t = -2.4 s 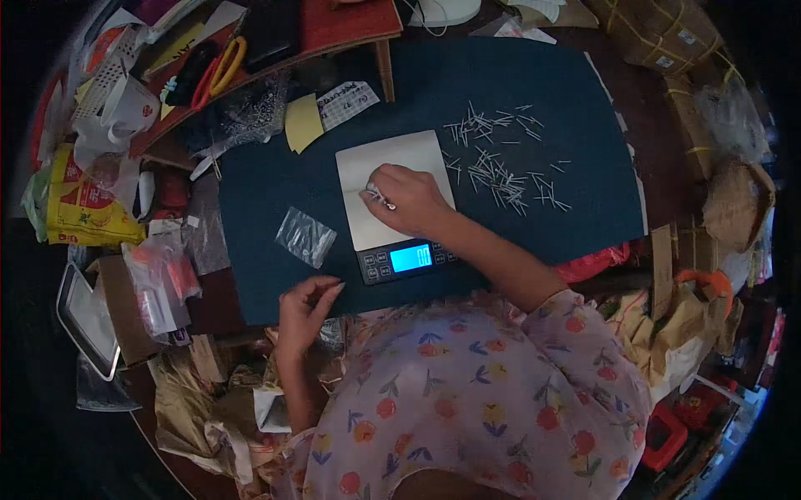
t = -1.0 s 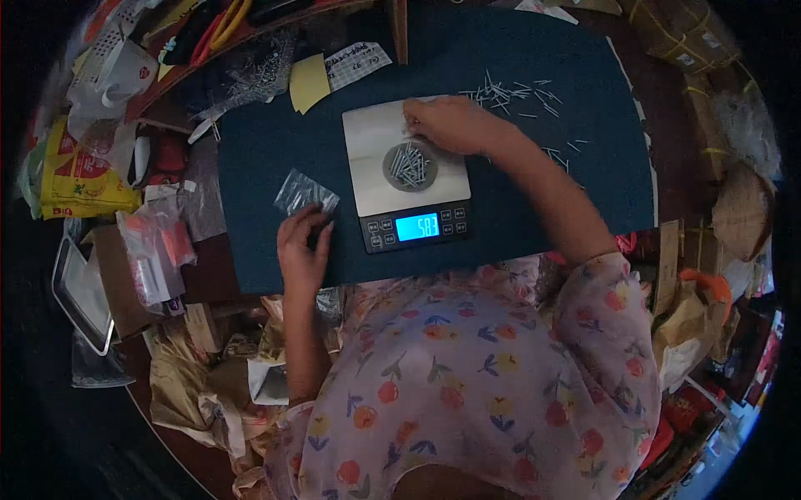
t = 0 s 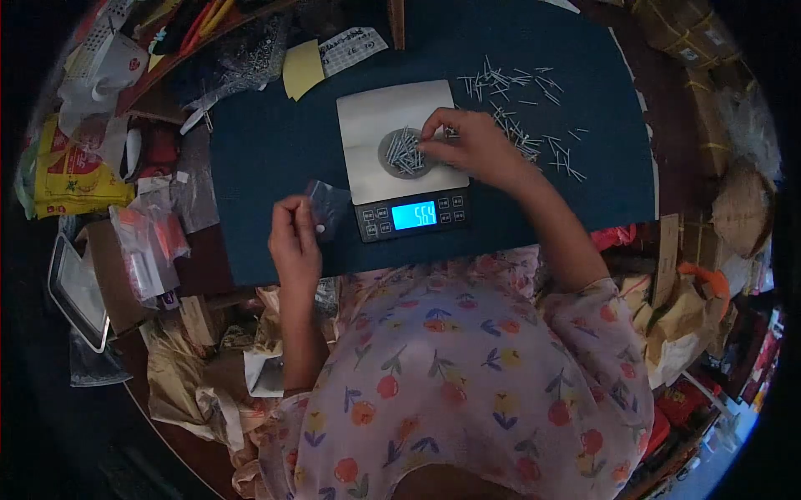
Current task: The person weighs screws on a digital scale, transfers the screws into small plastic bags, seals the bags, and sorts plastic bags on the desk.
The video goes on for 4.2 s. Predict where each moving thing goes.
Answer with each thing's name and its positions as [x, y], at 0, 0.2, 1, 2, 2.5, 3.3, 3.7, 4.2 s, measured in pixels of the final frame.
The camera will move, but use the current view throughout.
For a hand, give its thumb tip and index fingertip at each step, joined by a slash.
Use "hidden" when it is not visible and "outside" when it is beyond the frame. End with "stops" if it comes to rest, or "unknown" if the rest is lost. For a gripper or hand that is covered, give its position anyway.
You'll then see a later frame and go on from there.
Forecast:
small clear zip bag: [325, 209] [339, 213] [419, 236] [379, 212] [389, 212] [371, 232] [380, 246] [303, 282]
small round plastic cup: [405, 152] [405, 152] [405, 152] [413, 151] [393, 185] [418, 141] stops
left hand: [301, 205]/[307, 204] [316, 207]/[321, 199] [395, 235]/[383, 235] [380, 232]/[378, 227] [394, 221]/[392, 212] [388, 230]/[387, 220] [393, 257]/[385, 252] [290, 292]/[285, 292]
right hand: [421, 151]/[428, 139] [420, 156]/[428, 145] [401, 195]/[402, 211] [412, 186]/[411, 126] [402, 206]/[373, 179] [403, 229]/[409, 221] [404, 263]/[418, 250] [433, 197]/[427, 186]

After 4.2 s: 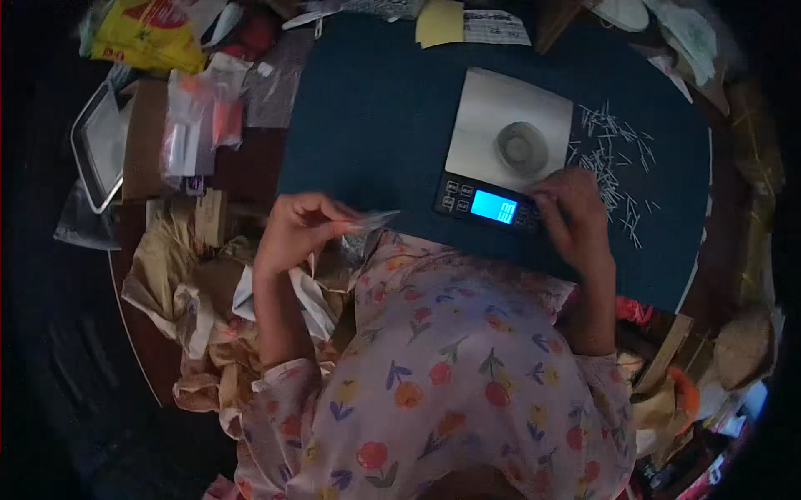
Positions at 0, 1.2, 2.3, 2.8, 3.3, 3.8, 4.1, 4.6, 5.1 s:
digital scale: [507, 150] [454, 134] [525, 150] stops
stack of red-striped zip bags: hidden hidden hidden [218, 115] [348, 137] [363, 102] [362, 107] [370, 109] [371, 109]
large clear zip bag: hidden hidden hidden [210, 113] [384, 126] [397, 106] [396, 117] [398, 123] [399, 124]
handful of screws: hidden hidden hidden [647, 167] [636, 155] [552, 136] [549, 142] stops
left hand: [351, 228]/[345, 224] [402, 151]/[392, 121] [480, 164]/[458, 115] [221, 119]/[202, 120] [324, 131]/[343, 111] [433, 150]/[430, 113] [412, 148]/[415, 136] [413, 148]/[414, 143] [417, 158]/[415, 154]
right hand: [537, 200]/[537, 188] [541, 123]/[555, 96] [607, 173]/[616, 161] [651, 156]/[645, 154] [641, 126]/[629, 125] [563, 101]/[544, 104] [622, 122]/[609, 121] [578, 158]/[572, 133] [540, 142]/[537, 132]

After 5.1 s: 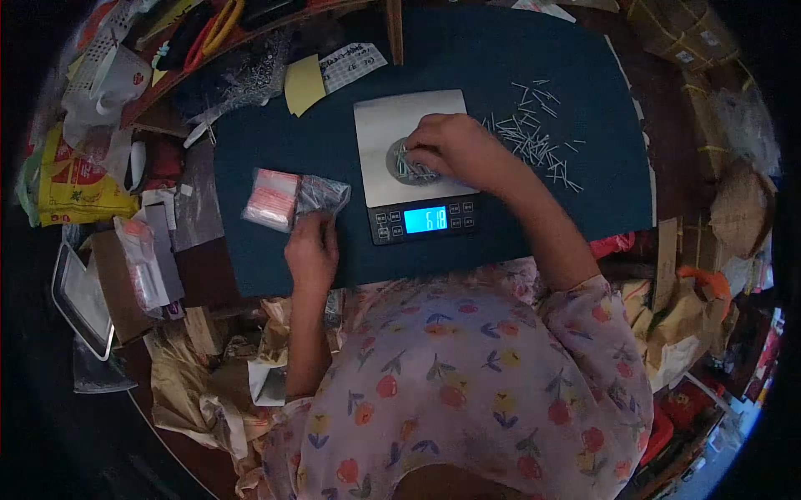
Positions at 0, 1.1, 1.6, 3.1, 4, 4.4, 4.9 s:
stack of red-striped zip bags: [272, 199] [323, 240] [360, 269] [376, 293] [382, 177] [417, 159] [397, 172]
large clear zip bag: [299, 200] [300, 239] [347, 259] [366, 259] [326, 166] [365, 170] [357, 180]
left hand: [327, 221]/[324, 218] [269, 243]/[259, 247] [324, 279]/[306, 268] [344, 346]/[310, 320] [178, 152]/[236, 142] [289, 214]/[315, 177] [354, 221]/[337, 135]
right hand: [416, 157]/[411, 149] [415, 170]/[404, 154] [335, 250]/[339, 237] [405, 185]/[338, 149] [411, 190]/[373, 177] [434, 162]/[418, 152] [478, 152]/[437, 168]

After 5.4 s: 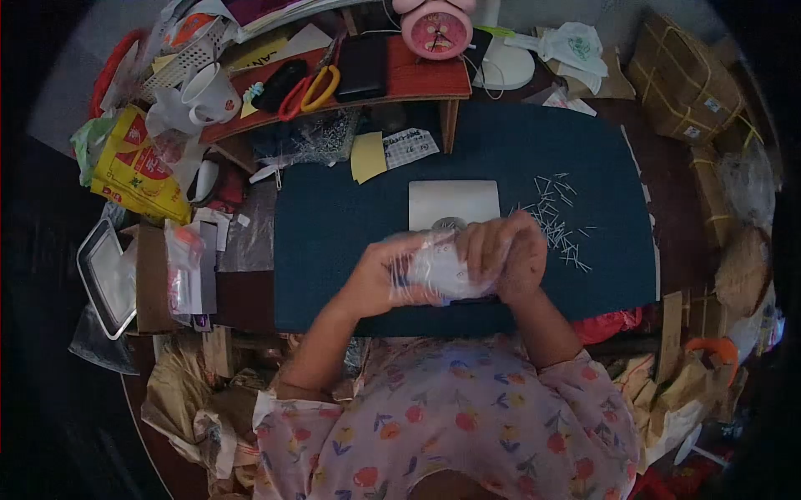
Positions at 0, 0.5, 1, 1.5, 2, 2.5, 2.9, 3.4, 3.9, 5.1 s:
stack of red-striped zip bags: [438, 266] [419, 263] [406, 280] [435, 278] [420, 288] [358, 264] [347, 271] [361, 267] stops
large clear zip bag: [448, 262] [429, 259] [450, 250] [491, 247] [505, 249] [570, 266] [596, 279] [608, 291] [604, 290] [601, 296]
left hand: [442, 305]/[444, 234] [428, 281]/[432, 225] [389, 298]/[398, 260] [419, 288]/[423, 254] [403, 283]/[425, 264] [332, 260]/[358, 251] [341, 273]/[333, 261] [338, 249]/[331, 230] [355, 272]/[357, 260] [385, 262]/[363, 235]
right hand: [527, 232]/[499, 255] [441, 266]/[449, 268] [514, 187]/[486, 202] [533, 177]/[505, 185] [561, 187]/[534, 190] [638, 199]/[619, 196] [656, 218]/[640, 215] [663, 236]/[648, 223] [650, 226]/[637, 225] [653, 234]/[638, 234]

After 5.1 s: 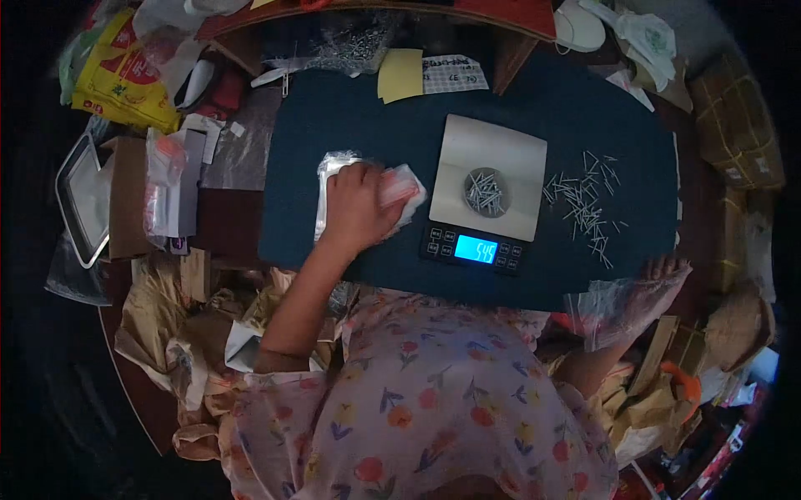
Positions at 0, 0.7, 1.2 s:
left hand: [401, 203]/[381, 166] [392, 203]/[391, 164] [362, 164]/[359, 142]
right hand: [690, 268]/[678, 261] [686, 279]/[675, 274] [685, 284]/[676, 271]

